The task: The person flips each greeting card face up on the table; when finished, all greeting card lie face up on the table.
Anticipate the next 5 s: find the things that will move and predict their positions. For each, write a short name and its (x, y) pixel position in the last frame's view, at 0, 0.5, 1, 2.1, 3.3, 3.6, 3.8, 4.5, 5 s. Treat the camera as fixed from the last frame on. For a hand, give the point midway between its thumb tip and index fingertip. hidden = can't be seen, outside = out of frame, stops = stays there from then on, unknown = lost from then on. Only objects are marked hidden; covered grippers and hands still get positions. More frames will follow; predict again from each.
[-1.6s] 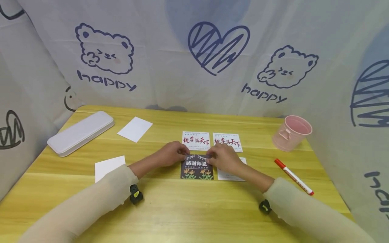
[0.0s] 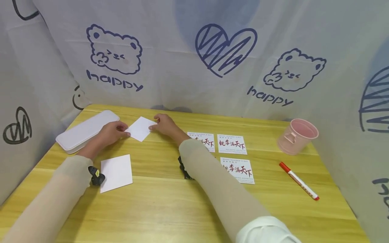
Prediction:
white greeting card with red calligraphy: (141, 129) (140, 129) (141, 129) (155, 126) (197, 144) (193, 149) (192, 150) (172, 139) (169, 138)
left hand: (131, 131) (131, 131) (131, 131) (142, 124) (184, 145) (178, 139) (176, 137) (161, 126) (159, 127)
right hand: (153, 123) (154, 125) (154, 125) (170, 123) (208, 139) (209, 139) (208, 137) (184, 130) (181, 130)

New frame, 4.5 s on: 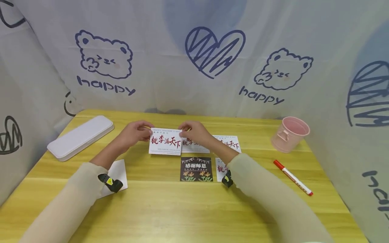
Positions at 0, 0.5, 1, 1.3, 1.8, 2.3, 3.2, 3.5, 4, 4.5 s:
white birthday card with red block characters: (117, 174) (117, 174) (117, 174) (117, 174) (117, 174) (105, 178) (105, 178) (116, 174) (158, 171) (173, 158)
left hand: (154, 129) (153, 130) (154, 132) (153, 131) (126, 146) (104, 164) (105, 163) (114, 156) (154, 149) (169, 135)
right hand: (178, 132) (175, 132) (175, 134) (175, 132) (144, 145) (125, 160) (125, 159) (135, 157) (172, 154) (194, 150)

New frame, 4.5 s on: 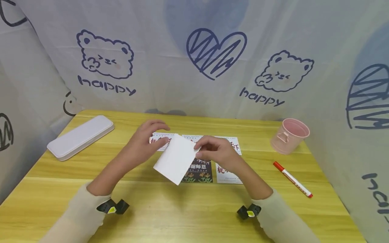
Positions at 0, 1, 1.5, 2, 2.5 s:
white birthday card with red block characters: (177, 159) (187, 154) (186, 162) (189, 136) (187, 155)
left hand: (169, 136) (174, 142) (179, 139) (174, 137) (180, 143)
right hand: (195, 150) (201, 138) (193, 149) (200, 137) (200, 131)

